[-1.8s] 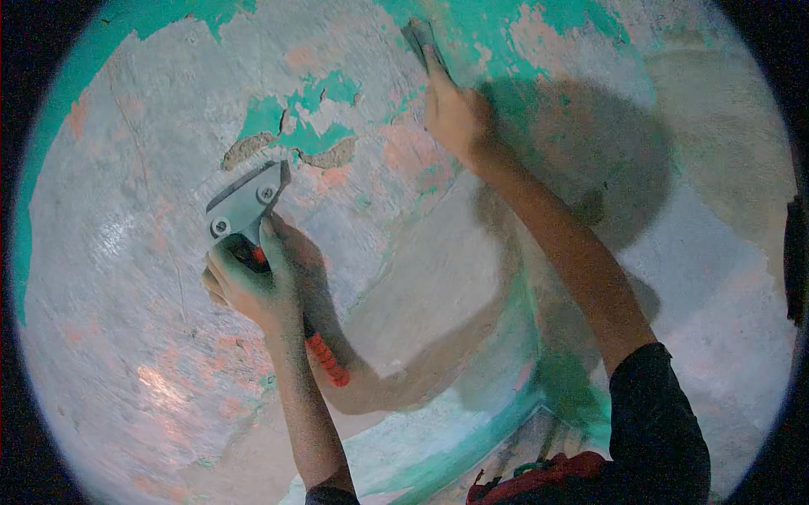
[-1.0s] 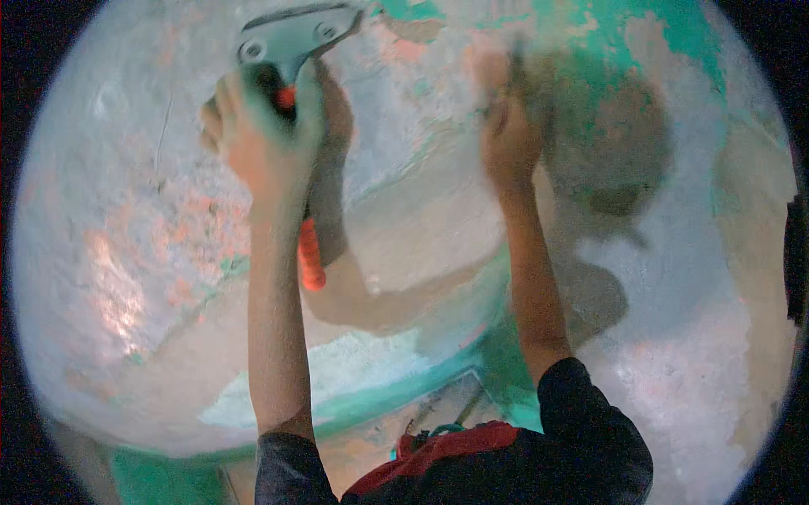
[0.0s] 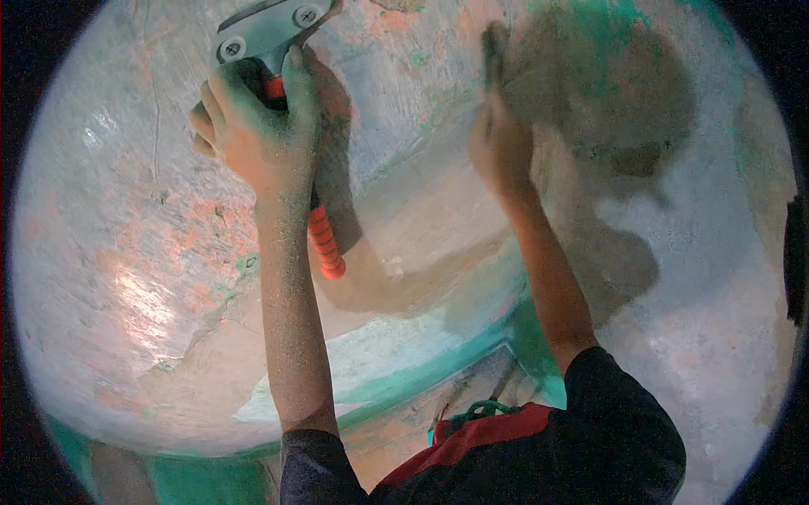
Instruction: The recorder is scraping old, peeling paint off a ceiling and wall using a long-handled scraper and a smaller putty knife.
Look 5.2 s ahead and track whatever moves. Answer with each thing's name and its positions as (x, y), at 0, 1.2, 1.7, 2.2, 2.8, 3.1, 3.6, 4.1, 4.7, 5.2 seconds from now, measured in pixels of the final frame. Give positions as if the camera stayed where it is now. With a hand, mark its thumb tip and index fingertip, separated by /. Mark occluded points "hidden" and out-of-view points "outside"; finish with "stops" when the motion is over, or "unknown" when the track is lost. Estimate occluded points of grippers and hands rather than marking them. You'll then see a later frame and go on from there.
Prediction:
long scraper with gray head and black-orange handle: (274, 88) (273, 104) (278, 106) (283, 101) (279, 105) (278, 106) (279, 108) (280, 105) stops
small gray putty knife: (493, 78) outside outside hidden hidden hidden outside hidden hidden outside
left hand: (304, 59)/(251, 70) (294, 69)/(251, 85) (297, 72)/(257, 88) stops
right hand: (468, 119)/(478, 78) outside unknown

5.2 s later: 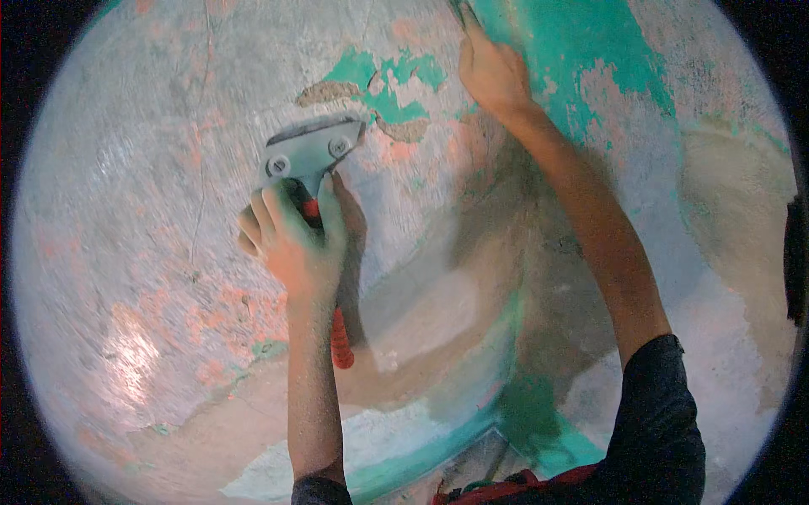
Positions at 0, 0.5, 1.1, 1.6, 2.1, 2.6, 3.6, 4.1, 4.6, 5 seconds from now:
long scraper with gray head and black-orange handle: (310, 208) (312, 208) (313, 204) (313, 205) (311, 209) (311, 210) (309, 207) (317, 210) (282, 278) (284, 280)
small gray putty knife: (463, 13) hidden hidden hidden (492, 27) (492, 27) (491, 113) (466, 178) (440, 216) (416, 239)
left hand: (326, 186)/(293, 192) (330, 186)/(294, 190) (329, 185)/(292, 191) (330, 185)/(292, 192) (333, 185)/(295, 191) (326, 187)/(292, 192) (329, 186)/(292, 189) (334, 191)/(295, 195) (295, 255)/(266, 264) (294, 257)/(265, 267)
right hand: (458, 52)/(458, 16) (473, 34)/(478, 2) (461, 52)/(472, 31) (475, 57)/(488, 53) (472, 48)/(482, 56) (474, 50)/(483, 55) (471, 138)/(478, 135) (443, 201)/(451, 204) (427, 232)/(433, 229) (417, 252)/(421, 250)

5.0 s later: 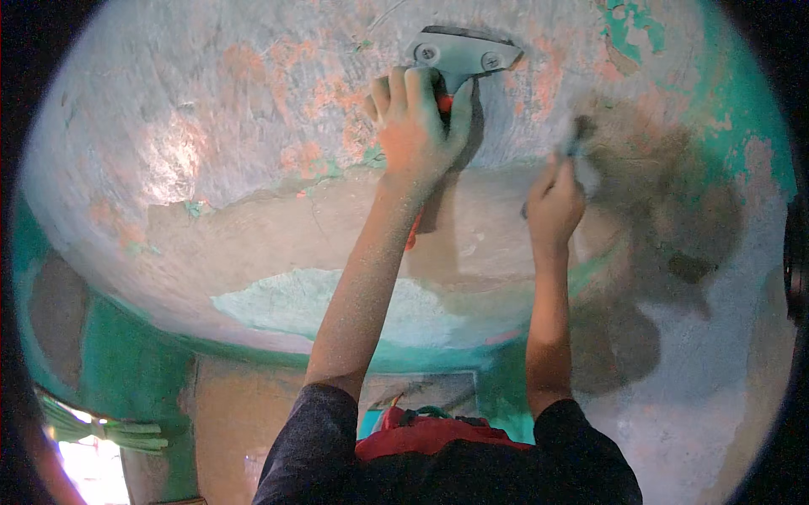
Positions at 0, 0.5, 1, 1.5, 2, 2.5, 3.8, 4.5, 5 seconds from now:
long scraper with gray head and black-orange handle: (444, 104) (444, 113) (310, 201) (326, 226) (323, 231) (317, 218) (323, 225) (323, 227) (344, 244)
small gray putty knife: (564, 151) (550, 144) (494, 117) (438, 93) (402, 77) (378, 94) (403, 131) (472, 110) (438, 252)
left hand: (467, 90)/(432, 82) (463, 101)/(430, 92) (323, 176)/(296, 180) (337, 208)/(311, 208) (335, 213)/(313, 208) (329, 199)/(312, 203) (334, 206)/(317, 208) (335, 209)/(305, 192) (349, 220)/(347, 222)
right hand: (560, 162)/(561, 163) (536, 158)/(544, 166) (469, 152)/(475, 153) (418, 134)/(427, 131) (404, 113)/(409, 113) (388, 111)/(396, 104) (423, 131)/(429, 129) (440, 145)/(448, 150) (438, 249)/(445, 233)

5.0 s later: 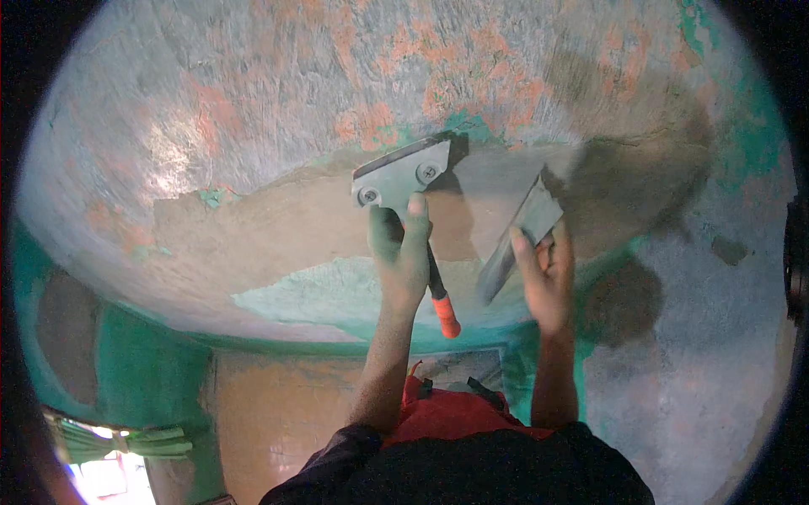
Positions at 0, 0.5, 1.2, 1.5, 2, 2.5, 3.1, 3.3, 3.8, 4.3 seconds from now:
long scraper with gray head and black-orange handle: (412, 229) (458, 264) (443, 239) (440, 229) (438, 226) (437, 229) (439, 238) stops
small gray putty knife: (521, 235) (484, 277) (462, 281) (465, 278) (467, 279) (470, 274) (476, 281) stops
left hand: (419, 201)/(411, 203) (439, 231)/(456, 221) (419, 181)/(446, 198) (421, 170)/(448, 195) (419, 166)/(448, 193) (417, 168)/(446, 192) (418, 180)/(444, 197) stops
right hand: (524, 232)/(525, 214) (484, 275)/(472, 262) (449, 345)/(435, 346) (451, 356)/(432, 362) (446, 360)/(436, 365) (448, 359)/(442, 367) (455, 366)/(449, 372) (458, 366)/(452, 372) (456, 364)/(450, 371) (455, 359)/(451, 366)

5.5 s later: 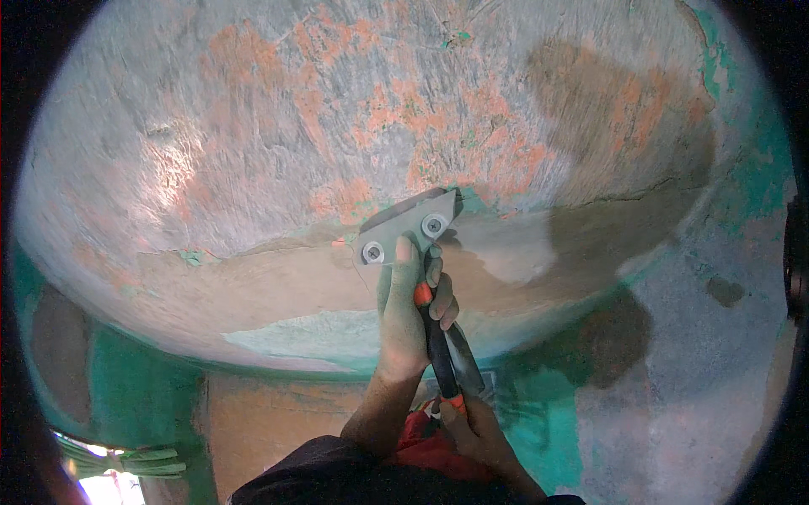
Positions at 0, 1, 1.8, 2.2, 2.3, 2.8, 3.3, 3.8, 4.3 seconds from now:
long scraper with gray head and black-orange handle: (422, 294) (416, 287) (414, 293) (414, 291) (418, 295) (416, 307) (408, 308) stops
small gray putty knife: (458, 347) (448, 349) (448, 354) (448, 354) (452, 355) (455, 365) (451, 366) (446, 366) (437, 366)
left hand: (395, 249)/(428, 259) (388, 234)/(421, 244) (392, 240)/(419, 245) (391, 236)/(423, 243) (391, 238)/(423, 246) (389, 254)/(423, 270) (376, 263)/(411, 280) stops
right hand: (441, 410)/(438, 415) (433, 414)/(428, 413) (436, 415)/(427, 424) (436, 415)/(425, 419) (437, 416)/(426, 419) (443, 431)/(436, 417) (457, 434)/(461, 405) (451, 432)/(453, 397) (442, 430)/(448, 394)

